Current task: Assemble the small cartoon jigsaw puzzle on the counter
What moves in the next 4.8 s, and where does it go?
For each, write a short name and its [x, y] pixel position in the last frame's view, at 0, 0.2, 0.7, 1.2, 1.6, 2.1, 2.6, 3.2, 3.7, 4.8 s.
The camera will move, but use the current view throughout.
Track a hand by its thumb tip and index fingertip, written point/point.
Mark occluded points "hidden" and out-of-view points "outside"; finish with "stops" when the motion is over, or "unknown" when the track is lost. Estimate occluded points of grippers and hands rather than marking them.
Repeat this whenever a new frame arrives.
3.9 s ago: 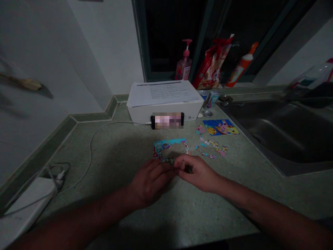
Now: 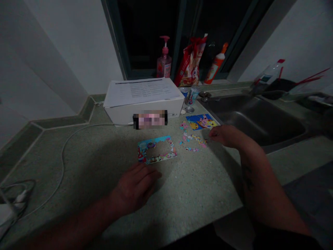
left hand: [153, 179]/[160, 178] [154, 179]/[160, 178] [154, 183]/[161, 181] [158, 190]/[166, 187] stops
right hand: [212, 137]/[209, 139] [209, 140]/[206, 141] [200, 139]/[202, 143] [199, 140]/[203, 144] [199, 141]/[201, 143] [197, 143]/[198, 143] [201, 140]/[203, 143] [199, 141]/[202, 144] [198, 142]/[201, 144] [193, 139]/[188, 138]

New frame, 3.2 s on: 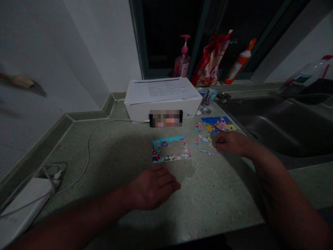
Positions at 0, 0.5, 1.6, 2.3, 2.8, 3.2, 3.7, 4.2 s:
small white and blue jigsaw piece: hidden hidden hidden [206, 140] [189, 147] [186, 148] [184, 149] [183, 150]
right hand: [215, 145]/[217, 147] [214, 145]/[217, 148] [208, 142]/[202, 140] [208, 140]/[206, 141] [190, 145]/[189, 146] [186, 147]/[185, 147] [186, 149]/[183, 149] [185, 149]/[183, 149]

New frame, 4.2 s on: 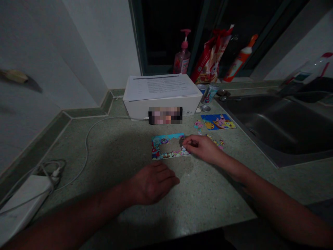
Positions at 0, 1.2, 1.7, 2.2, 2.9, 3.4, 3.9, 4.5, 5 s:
left hand: [173, 184]/[178, 183] [173, 184]/[177, 183] [172, 183]/[178, 183] [171, 183]/[177, 183] [174, 181]/[178, 171] stops
right hand: [185, 146]/[182, 147] [185, 146]/[181, 147] [185, 148]/[179, 145] [185, 148]/[179, 145] [186, 146]/[179, 144] [185, 148]/[180, 146] [187, 146]/[181, 148] [188, 150]/[181, 152] [184, 154]/[177, 154]

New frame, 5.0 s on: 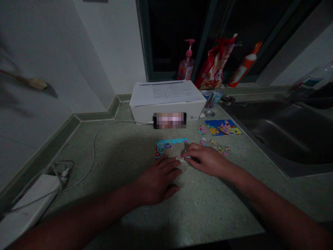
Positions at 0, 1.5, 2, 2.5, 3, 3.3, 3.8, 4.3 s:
left hand: [179, 190]/[182, 175] [176, 186]/[183, 174] [177, 186]/[181, 173] [177, 185]/[180, 173] [176, 185]/[180, 173] [175, 184]/[180, 174] [178, 187]/[181, 174] [178, 189]/[183, 184]
right hand: [188, 159]/[181, 159] [184, 162]/[178, 160] [184, 162]/[178, 160] [184, 160]/[180, 159] [185, 158]/[180, 158] [189, 154]/[182, 153] [191, 152]/[184, 152] [212, 134]/[207, 133]

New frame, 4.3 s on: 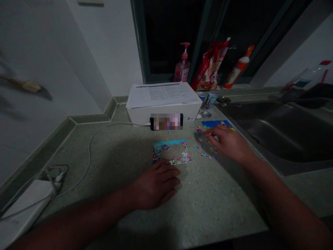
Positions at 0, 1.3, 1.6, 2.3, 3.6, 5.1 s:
small pale multicolored jigsaw piece: hidden hidden hidden hidden [192, 145] [181, 148]
right hand: [208, 135]/[203, 134] [214, 143]/[210, 146] [208, 139]/[202, 137] [204, 142]/[200, 141] [192, 144]/[194, 144] [184, 149]/[182, 149]

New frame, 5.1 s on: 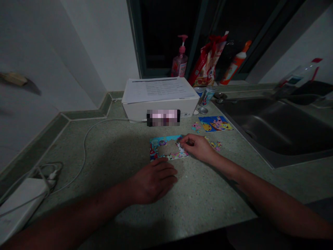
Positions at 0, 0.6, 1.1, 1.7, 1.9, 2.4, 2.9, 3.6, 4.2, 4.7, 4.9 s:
small pale multicolored jigsaw piece: [178, 144] [169, 160] [169, 159] hidden hidden hidden hidden hidden hidden [155, 146] [155, 146]
left hand: [172, 184]/[177, 184] [166, 164]/[168, 163] [165, 163]/[166, 164] [165, 160]/[168, 161] [168, 157]/[170, 158] [175, 145]/[176, 148] [176, 145]/[177, 148] [177, 147]/[178, 151] [157, 154]/[162, 154] [147, 144]/[151, 145] [146, 143]/[150, 143]
right hand: [181, 145]/[180, 144] [171, 160]/[173, 160] [170, 165]/[168, 159] [189, 143]/[187, 146] [189, 143]/[188, 147] [187, 146]/[186, 147] [187, 145]/[187, 148] [187, 146]/[187, 148] [185, 148]/[179, 148] [196, 135]/[189, 132] [201, 131]/[195, 127]

